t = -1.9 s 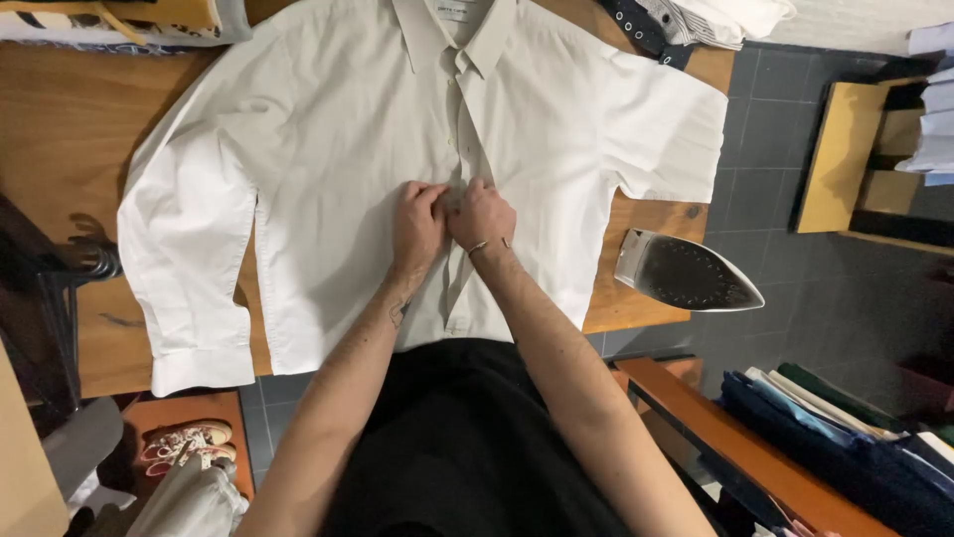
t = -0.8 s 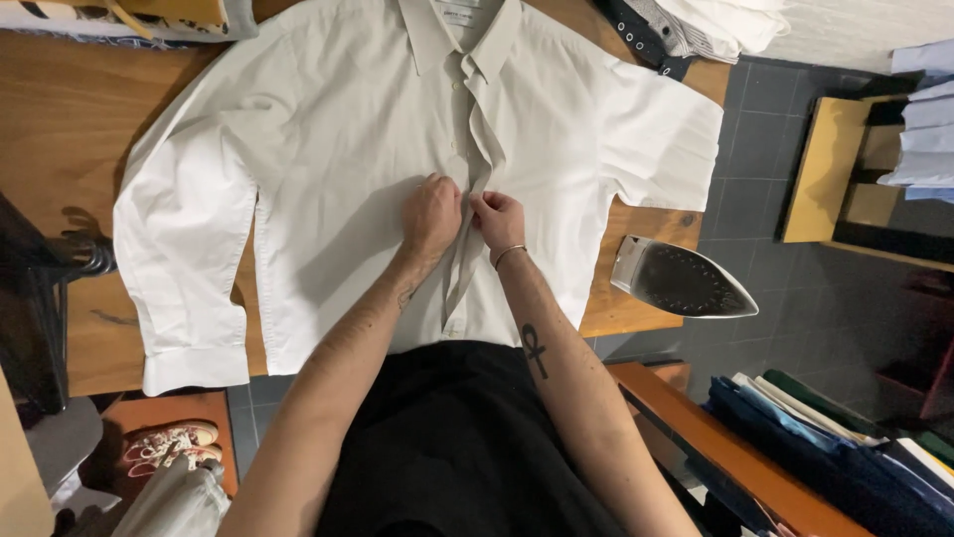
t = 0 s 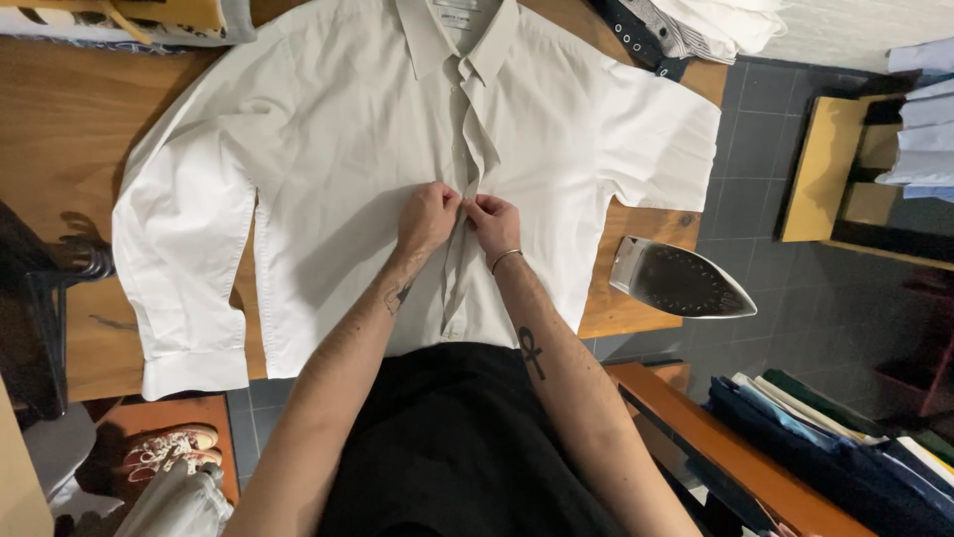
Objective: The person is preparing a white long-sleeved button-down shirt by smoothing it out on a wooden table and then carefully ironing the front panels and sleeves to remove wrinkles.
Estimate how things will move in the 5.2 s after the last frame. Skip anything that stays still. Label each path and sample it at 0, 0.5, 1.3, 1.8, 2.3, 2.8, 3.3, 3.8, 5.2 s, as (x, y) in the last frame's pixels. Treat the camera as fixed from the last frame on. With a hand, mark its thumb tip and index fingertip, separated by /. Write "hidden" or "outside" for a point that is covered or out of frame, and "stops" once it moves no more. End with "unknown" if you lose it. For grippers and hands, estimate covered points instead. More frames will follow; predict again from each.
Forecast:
left hand: (454, 197)/(451, 202) (453, 195)/(452, 199) (458, 191)/(453, 198) (453, 194)/(449, 193) (455, 195)/(456, 192) (459, 200)/(459, 192) (449, 196)/(449, 189) (455, 200)/(451, 196) (400, 163)/(400, 158)
right hand: (462, 200)/(466, 204) (461, 203)/(462, 205) (448, 206)/(458, 204) (453, 204)/(460, 205) (458, 203)/(461, 206) (464, 202)/(462, 206) (476, 214)/(475, 220) (528, 282)/(527, 284) (500, 239)/(503, 233)

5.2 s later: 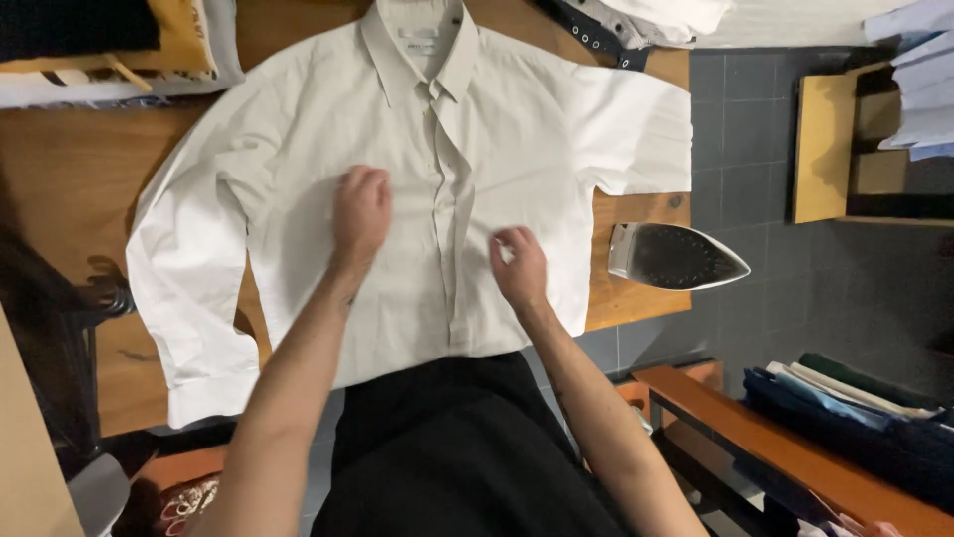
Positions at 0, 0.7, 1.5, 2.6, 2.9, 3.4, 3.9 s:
left hand: (387, 183)/(387, 178) (426, 169)/(426, 169) (433, 160)/(435, 161) (438, 151)/(435, 153) (434, 157)/(431, 158) (437, 151)/(428, 141) (347, 182)/(327, 150)
right hand: (490, 242)/(493, 236) (436, 172)/(454, 173) (444, 168)/(447, 170) (433, 160)/(438, 162) (429, 163)/(439, 164) (443, 161)/(444, 169) (511, 246)/(533, 210)

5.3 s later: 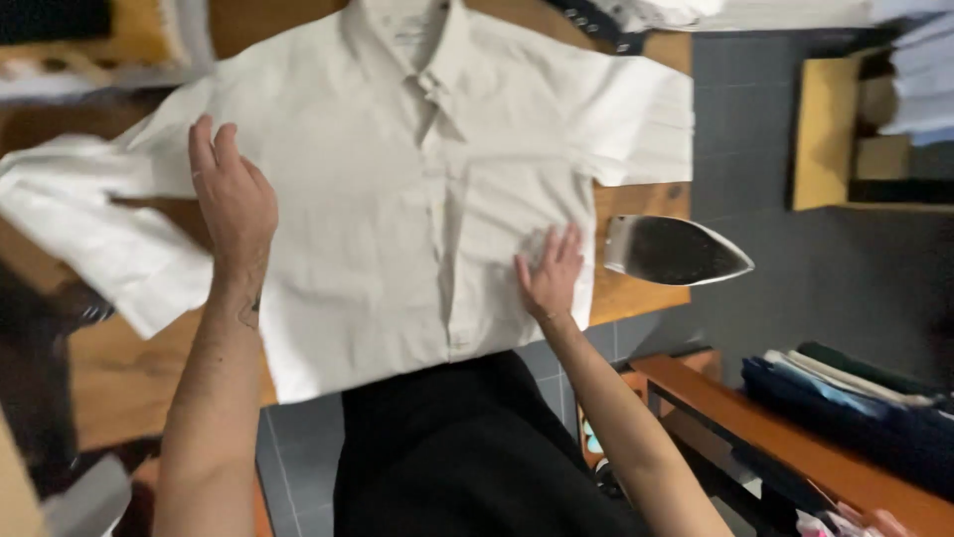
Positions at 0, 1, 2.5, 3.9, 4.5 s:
left hand: (231, 158)/(234, 128) (352, 122)/(330, 97) (455, 210)/(462, 175) (264, 306)/(241, 279) (248, 302)/(241, 294)
right hand: (516, 255)/(554, 224) (498, 107)/(523, 56) (454, 276)/(458, 235) (578, 305)/(586, 300) (582, 317)/(583, 315)

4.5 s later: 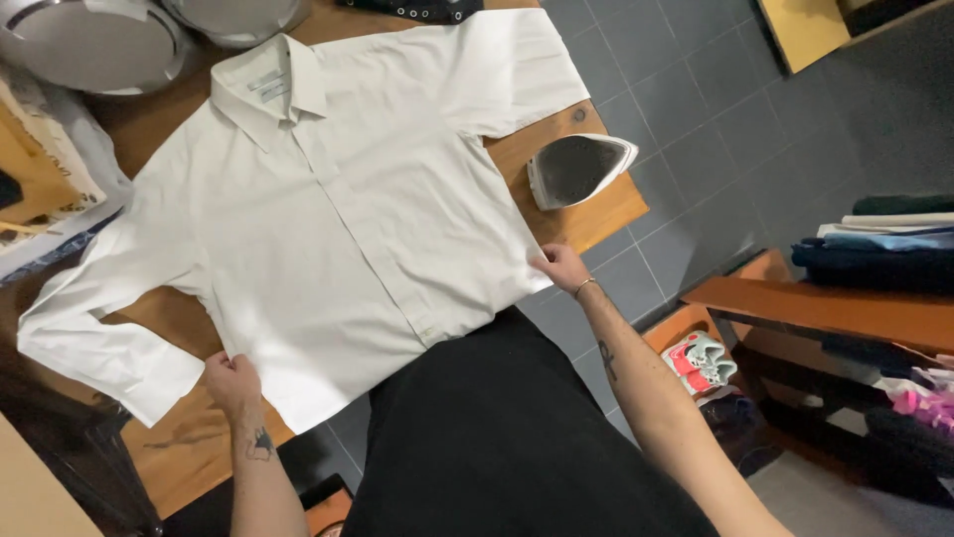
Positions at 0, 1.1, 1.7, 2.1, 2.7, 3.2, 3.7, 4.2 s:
white long-sleeved button-down shirt: (335, 209) (340, 209) (350, 222) (348, 223) (338, 226) (364, 212) (372, 198) (369, 201)
left hand: (237, 359)/(232, 355) (251, 364)/(229, 372) (286, 419)/(281, 425) (284, 429)/(280, 435) (472, 194)/(482, 191) (489, 168)/(486, 166) (494, 148)/(495, 140) (497, 166)/(497, 164)
right hand: (528, 261)/(533, 260) (549, 251)/(560, 244) (559, 260)/(565, 261) (570, 256)/(571, 251) (548, 289)/(560, 279) (538, 295)/(538, 287) (556, 312)/(560, 318) (565, 318)/(567, 315)

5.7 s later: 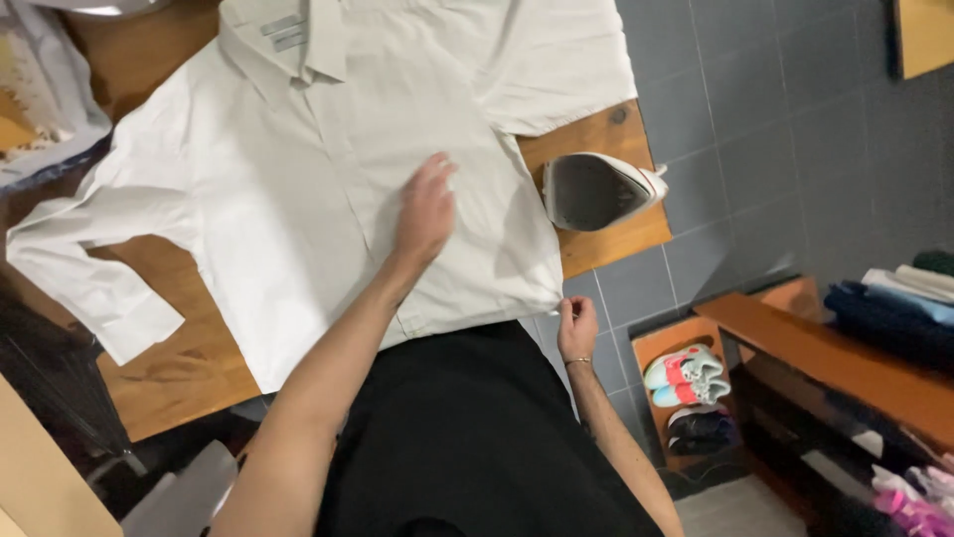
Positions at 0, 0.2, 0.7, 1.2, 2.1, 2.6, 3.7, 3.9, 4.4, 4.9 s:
white long-sleeved button-down shirt: (346, 179) (352, 183) (368, 179) (377, 182) (354, 186) stops
red and white steam iron: (599, 192) (599, 192) (599, 192) (599, 192) (599, 192) (599, 192) (523, 222) (449, 194) (439, 134) (419, 98)
left hand: (448, 189)/(454, 164) (311, 243)/(300, 221) (217, 268)/(186, 272) (191, 228)/(187, 240) (284, 263)/(233, 239) (301, 265)/(256, 235) (383, 152)/(386, 130) (373, 106)/(374, 81) (351, 105)/(350, 86) (341, 98)/(335, 79)
right hand: (567, 299)/(569, 301) (564, 290)/(570, 292) (456, 256)/(453, 222) (451, 267)/(455, 217) (474, 267)/(486, 223) (584, 275)/(590, 257) (498, 236)/(522, 181) (416, 202)/(450, 163) (408, 125)/(439, 98) (391, 84)/(418, 52)

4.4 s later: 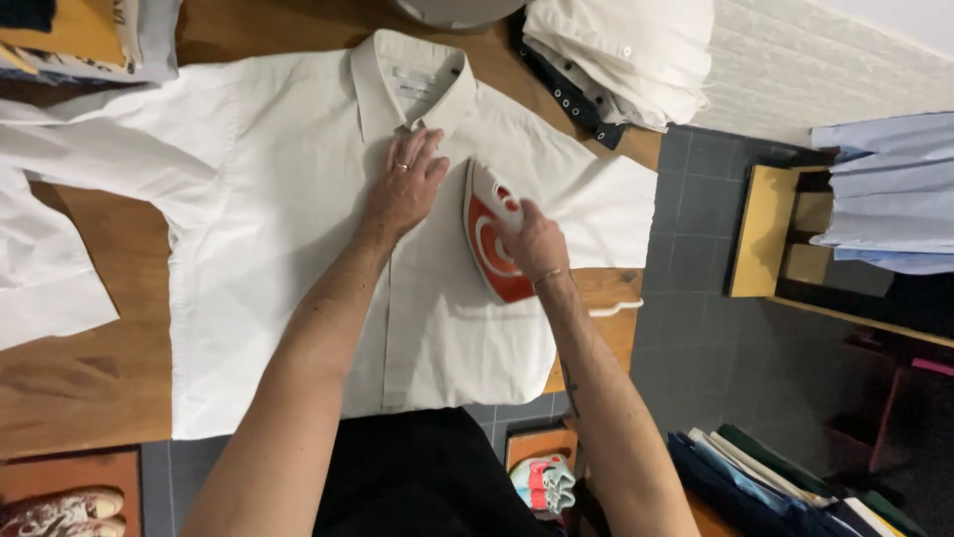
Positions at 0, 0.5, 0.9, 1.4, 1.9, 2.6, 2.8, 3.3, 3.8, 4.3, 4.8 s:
red and white steam iron: (501, 234) (497, 195) (496, 189) (512, 202) (520, 208) (489, 240) (483, 274) (490, 358) (518, 372) (493, 312) (477, 297)
left hand: (439, 176)/(445, 159) (436, 166)/(441, 150) (427, 169)/(426, 134) (427, 163)/(428, 133) (426, 164)/(426, 133) (424, 161)/(425, 131) (426, 162)/(425, 131) (430, 162)/(428, 132) (440, 170)/(433, 140) (465, 213)/(482, 175) (445, 194)/(468, 166)
right hand: (489, 221)/(517, 207) (491, 181)/(518, 164) (490, 172)/(517, 169) (521, 183)/(537, 197) (531, 188)/(543, 201) (481, 240)/(501, 208) (474, 279)/(490, 237) (469, 377)/(481, 336) (502, 391)/(509, 345) (468, 326)/(487, 288) (455, 310)/(471, 272)

